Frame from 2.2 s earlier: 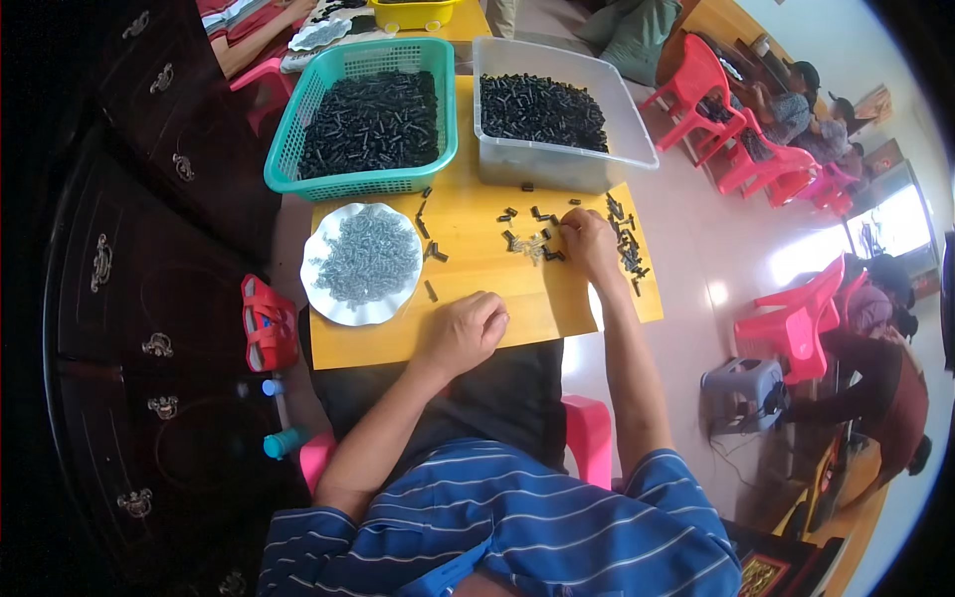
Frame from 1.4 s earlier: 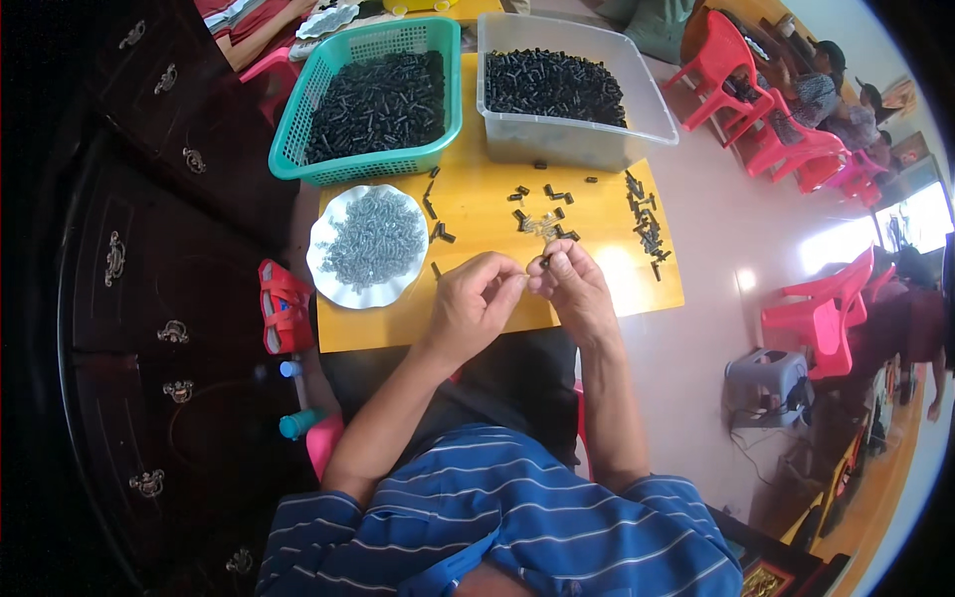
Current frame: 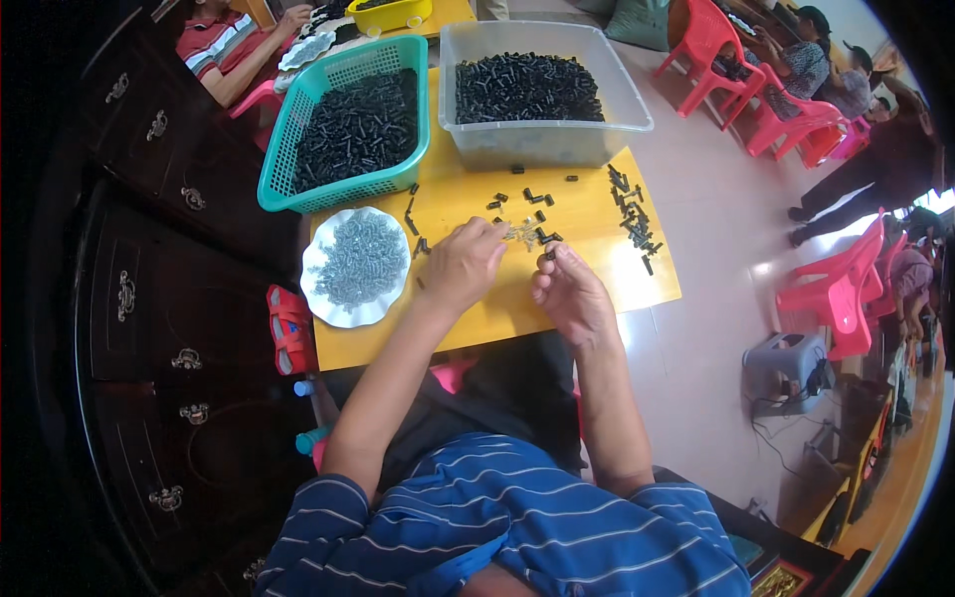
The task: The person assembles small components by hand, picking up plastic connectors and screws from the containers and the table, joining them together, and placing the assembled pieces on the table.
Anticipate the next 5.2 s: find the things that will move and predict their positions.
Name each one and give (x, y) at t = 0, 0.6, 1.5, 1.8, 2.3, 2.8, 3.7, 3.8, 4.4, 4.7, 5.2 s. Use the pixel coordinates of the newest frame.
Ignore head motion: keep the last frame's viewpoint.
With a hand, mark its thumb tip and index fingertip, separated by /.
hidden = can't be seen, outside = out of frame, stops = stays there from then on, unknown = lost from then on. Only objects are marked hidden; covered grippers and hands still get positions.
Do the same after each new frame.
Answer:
small black plastic connector: (551, 254) (555, 253) (541, 254) (517, 268) (506, 276) (504, 275) (502, 274) (504, 274) (498, 275) (497, 285) (502, 285)
left hand: (502, 245)/(506, 222) (505, 248)/(499, 229) (493, 261)/(490, 257) (494, 293)/(496, 287) (491, 276)/(493, 272) (494, 272)/(494, 272) (501, 286)/(506, 248) (500, 283)/(506, 250) (492, 281)/(496, 257) (488, 273)/(492, 267) (491, 272)/(497, 265)
right hand: (562, 243)/(554, 248) (568, 241)/(559, 245) (553, 246)/(547, 246) (526, 259)/(517, 261) (516, 264)/(508, 272) (510, 268)/(507, 274) (518, 266)/(498, 269) (521, 267)/(501, 269) (511, 275)/(497, 275) (509, 279)/(498, 282) (514, 278)/(503, 283)

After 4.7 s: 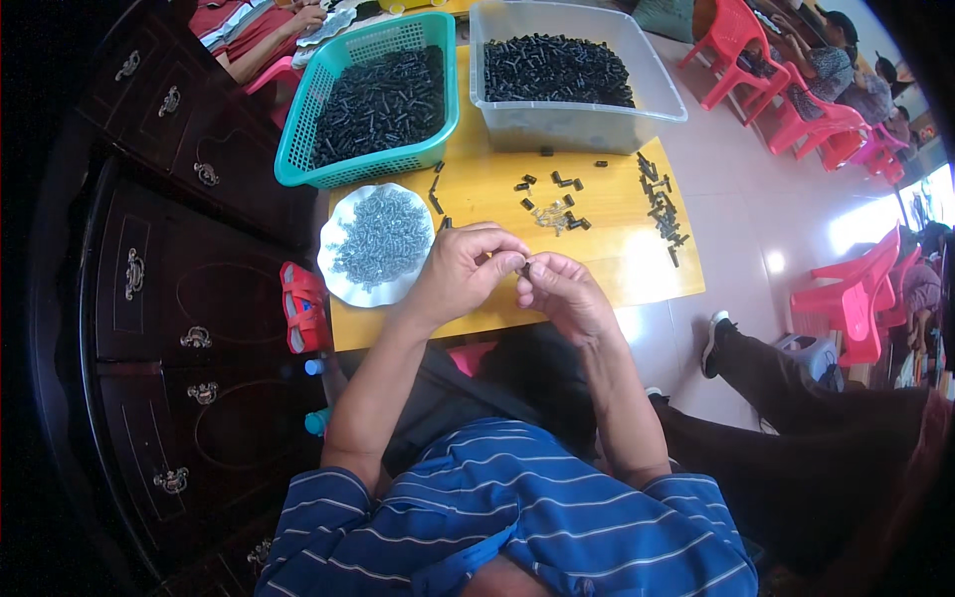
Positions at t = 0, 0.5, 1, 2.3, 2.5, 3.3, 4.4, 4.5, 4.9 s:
left hand: (517, 255)/(521, 250) (520, 255)/(526, 248) (533, 267)/(540, 222) (531, 266)/(544, 242) (529, 262)/(542, 239) (448, 211)/(451, 200) (564, 112)/(564, 99) (564, 116)/(562, 98) (564, 132)/(558, 107)
right hand: (537, 263)/(525, 266) (542, 262)/(530, 267) (549, 247)/(531, 249) (551, 253)/(531, 251) (550, 249)/(530, 245) (524, 268)/(515, 276) (516, 279)/(506, 279) (520, 278)/(510, 277) (571, 229)/(557, 223)

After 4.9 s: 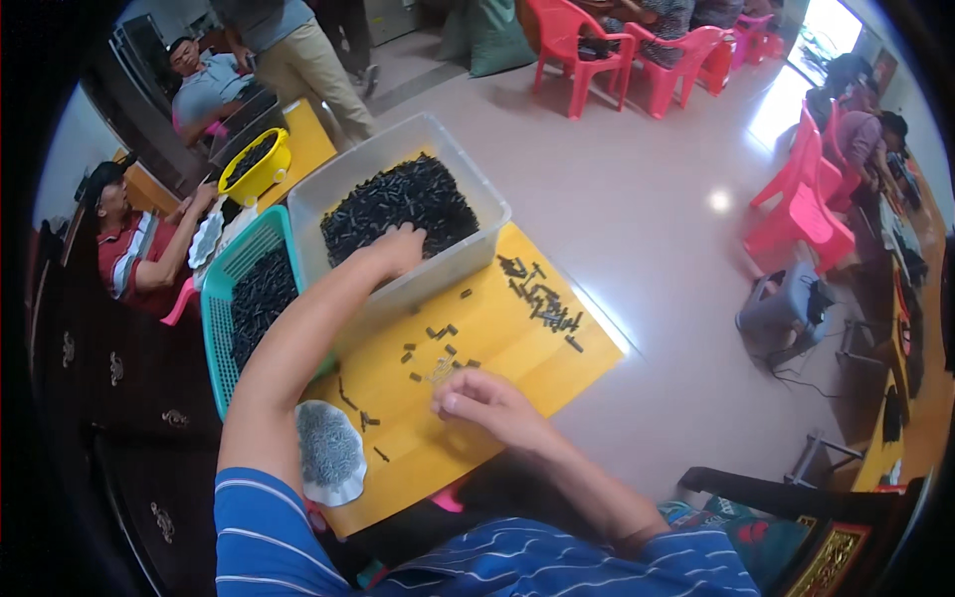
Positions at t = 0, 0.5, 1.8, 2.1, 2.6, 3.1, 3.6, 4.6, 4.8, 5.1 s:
handful of black plastic connectors: hidden hidden hidden hidden (360, 256) (478, 400) (468, 399) (446, 402) stops
left hand: (432, 261)/(419, 234) (427, 255)/(423, 232) (423, 230)/(411, 229) (420, 226)/(406, 225) (379, 254)/(374, 254) (475, 393)/(466, 390) (474, 400)/(459, 388) (455, 430)/(427, 397) (453, 438)/(421, 406) (449, 441)/(416, 411)
right hand: (446, 397)/(437, 392) (408, 300)/(408, 292) (451, 286)/(446, 287) (478, 314)/(473, 314) (474, 372)/(470, 370) (493, 371)/(489, 370) (490, 371)/(488, 365) (470, 381)/(481, 348) (456, 390)/(465, 351) (461, 380)/(464, 343)

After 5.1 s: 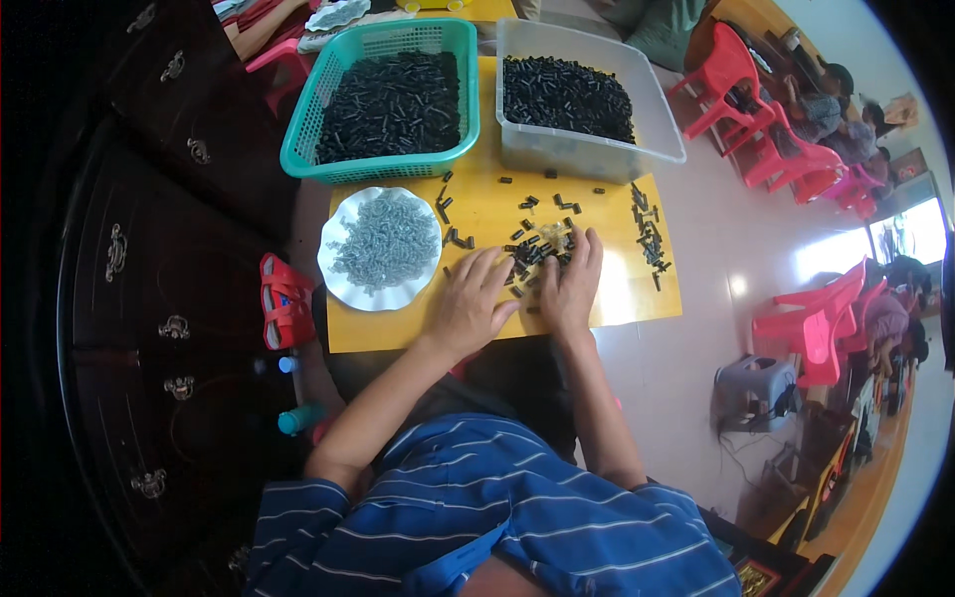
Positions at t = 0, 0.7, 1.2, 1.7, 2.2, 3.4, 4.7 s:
handful of black plastic connectors: (534, 260) (560, 264) (560, 256) (538, 258) stops
left hand: (516, 303)/(508, 257) (553, 283)/(553, 223) (556, 275)/(552, 219) (507, 319)/(506, 285) (513, 276)/(511, 271) (550, 188)/(554, 172) (590, 199)/(603, 190)
right hand: (553, 255)/(579, 226) (606, 249)/(601, 226) (601, 247)/(595, 223) (637, 276)/(631, 252) (638, 274)/(626, 253) (628, 274)/(605, 253) (650, 337)/(632, 330)

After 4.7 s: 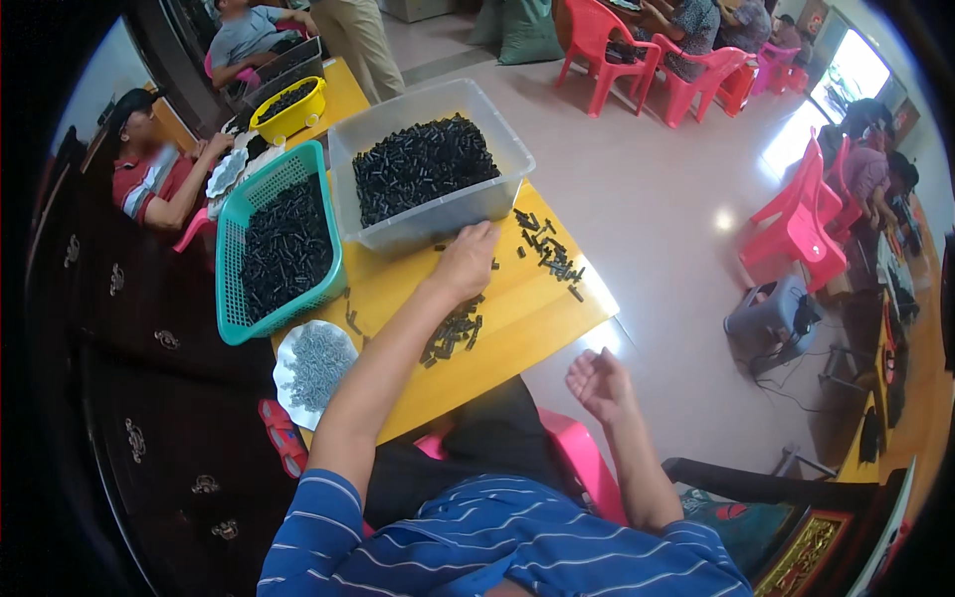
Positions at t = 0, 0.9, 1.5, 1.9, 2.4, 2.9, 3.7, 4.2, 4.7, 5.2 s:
small bunch of black connectors: hidden hidden (523, 306) hidden hidden hidden hidden hidden (521, 382) hidden
left hand: (483, 247)/(493, 230) (537, 298)/(529, 267) (505, 277)/(484, 249) (529, 312)/(522, 285) (524, 365)/(529, 341) (533, 385)/(541, 359) (546, 387)/(550, 355) (540, 363)/(548, 345) (497, 430)/(503, 432) (486, 433)/(492, 440)
right hand: (608, 343)/(585, 345) (554, 332)/(524, 333) (549, 334)/(515, 339) (526, 350)/(494, 366) (515, 361)/(489, 371) (529, 352)/(508, 360) (527, 354)/(507, 362) (516, 354)/(501, 360) (515, 361)/(501, 372) (594, 357)/(597, 373)

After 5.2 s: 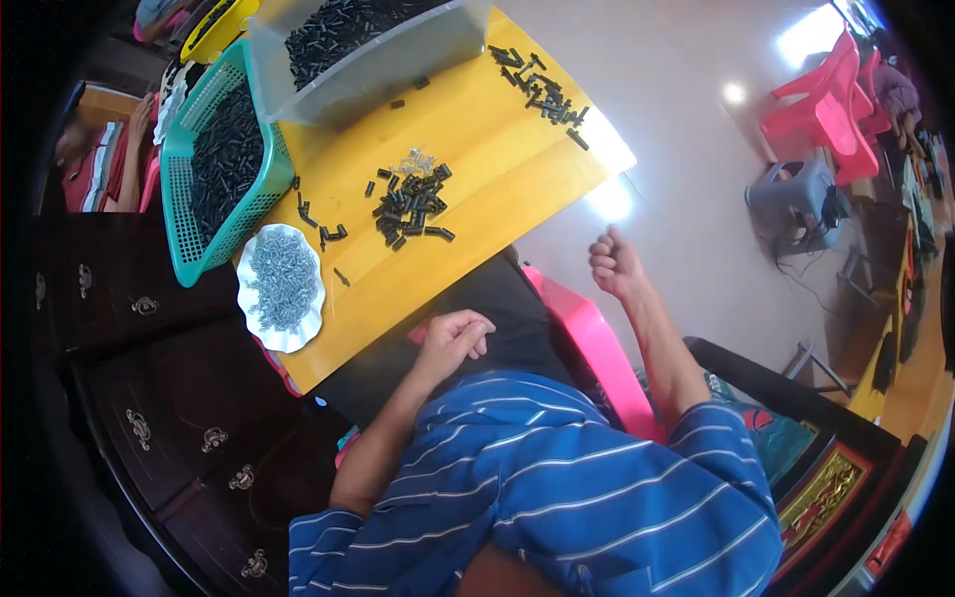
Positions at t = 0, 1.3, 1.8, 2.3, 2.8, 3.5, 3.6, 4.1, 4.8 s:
small black plastic connector: (540, 217) (540, 217) (618, 243) hidden hidden hidden hidden hidden hidden
left hand: (484, 321)/(492, 327) (470, 329)/(477, 339) (458, 344)/(463, 356) (459, 345)/(463, 356) (463, 357)/(463, 367) (495, 329)/(495, 347) (494, 326)/(496, 344) (502, 314)/(506, 329) (509, 308)/(507, 323)
right hand: (607, 222)/(611, 240) (626, 279)/(628, 283) (598, 290)/(604, 292) (558, 257)/(560, 254) (538, 265)/(548, 265) (596, 229)/(596, 231) (618, 216)/(615, 217) outside (368, 23)/(387, 15)

